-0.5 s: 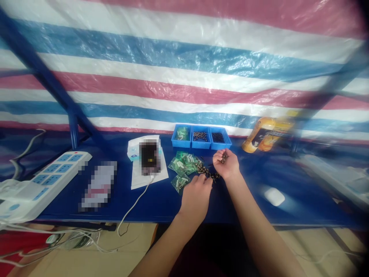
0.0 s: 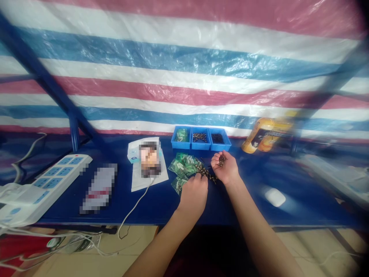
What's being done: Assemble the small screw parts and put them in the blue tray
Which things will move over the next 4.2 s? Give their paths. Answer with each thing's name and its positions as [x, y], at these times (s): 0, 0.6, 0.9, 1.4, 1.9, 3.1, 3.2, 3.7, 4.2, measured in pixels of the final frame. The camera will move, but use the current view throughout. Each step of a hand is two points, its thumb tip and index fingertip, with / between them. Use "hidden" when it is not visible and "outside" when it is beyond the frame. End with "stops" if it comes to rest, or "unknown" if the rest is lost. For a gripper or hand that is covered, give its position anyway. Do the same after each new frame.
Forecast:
handful of small screw parts: [222, 160] hidden hidden hidden [202, 157] [192, 154] [192, 154] [193, 154] [189, 153]
left hand: [202, 185]/[204, 187] [208, 158]/[214, 159] [212, 147]/[216, 142] [203, 149]/[203, 153] [201, 147]/[203, 146] [189, 146]/[191, 141] [188, 146]/[191, 141] [190, 146]/[192, 141] [184, 145]/[186, 141]
right hand: [222, 151]/[223, 154] [212, 149]/[213, 153] unknown

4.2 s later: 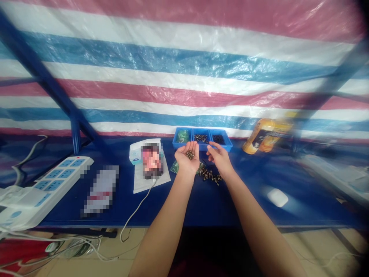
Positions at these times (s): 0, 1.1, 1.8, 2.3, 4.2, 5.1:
left hand: [186, 147]/[187, 142] [189, 146]/[192, 143] [188, 146]/[191, 142] [188, 146]/[191, 142] [191, 146]/[195, 142] [191, 146]/[196, 143]
right hand: [209, 145]/[208, 146] [206, 148]/[204, 147] [210, 146]/[210, 150] [213, 147]/[211, 147] [213, 133]/[215, 135] [213, 134]/[213, 137]

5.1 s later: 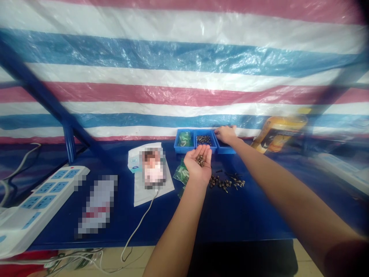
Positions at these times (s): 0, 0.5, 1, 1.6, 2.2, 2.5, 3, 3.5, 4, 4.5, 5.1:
right hand: [217, 135]/[217, 138] [217, 136]/[217, 138] [214, 124]/[214, 126] [219, 151]/[222, 139] [221, 144]/[215, 138] [206, 166]/[202, 159] [207, 163]/[204, 162] [209, 164]/[205, 162] [208, 163]/[207, 162] [207, 164]/[207, 165] [207, 163]/[204, 158]

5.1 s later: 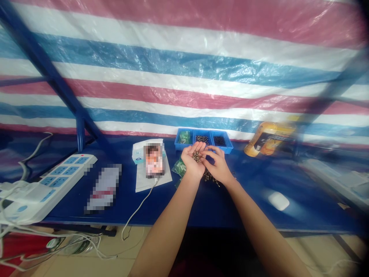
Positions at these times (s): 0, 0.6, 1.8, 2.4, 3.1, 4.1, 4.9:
right hand: [203, 159]/[201, 155] [206, 156]/[204, 156] [204, 156]/[203, 152] [202, 160]/[199, 159] [203, 160]/[201, 159] [215, 154]/[216, 152] [209, 153]/[208, 150]

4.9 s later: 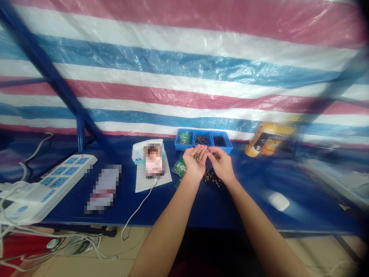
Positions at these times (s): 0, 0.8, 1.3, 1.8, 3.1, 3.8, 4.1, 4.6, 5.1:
left hand: [194, 149]/[199, 145] [191, 148]/[196, 144] [191, 148]/[196, 144] [195, 148]/[201, 144] [191, 147]/[197, 143] [186, 148]/[192, 143] [189, 148]/[194, 143] [193, 148]/[199, 145] [193, 148]/[199, 144]
right hand: [209, 154]/[208, 151] [216, 150]/[217, 160] [214, 150]/[212, 149] [204, 161]/[201, 154] [211, 154]/[210, 157] [210, 152]/[215, 142] [206, 157]/[205, 151] [202, 162]/[199, 162] [202, 163]/[200, 162]

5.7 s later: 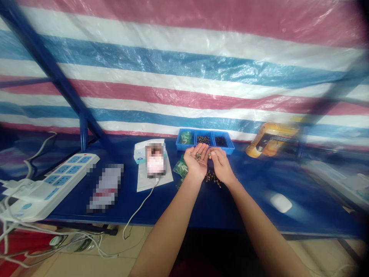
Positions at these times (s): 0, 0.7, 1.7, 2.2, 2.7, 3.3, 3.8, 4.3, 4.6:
left hand: [194, 148]/[199, 143] [193, 148]/[199, 143] [191, 147]/[197, 143] [190, 147]/[196, 142] [186, 147]/[192, 141] [197, 148]/[204, 144] stops
right hand: [213, 153]/[210, 158] [206, 157]/[211, 168] [204, 160]/[204, 164] [204, 160]/[212, 169] [210, 153]/[210, 148] [206, 159]/[203, 154] [206, 159]/[204, 157] [208, 158]/[205, 156] [215, 150]/[214, 149]

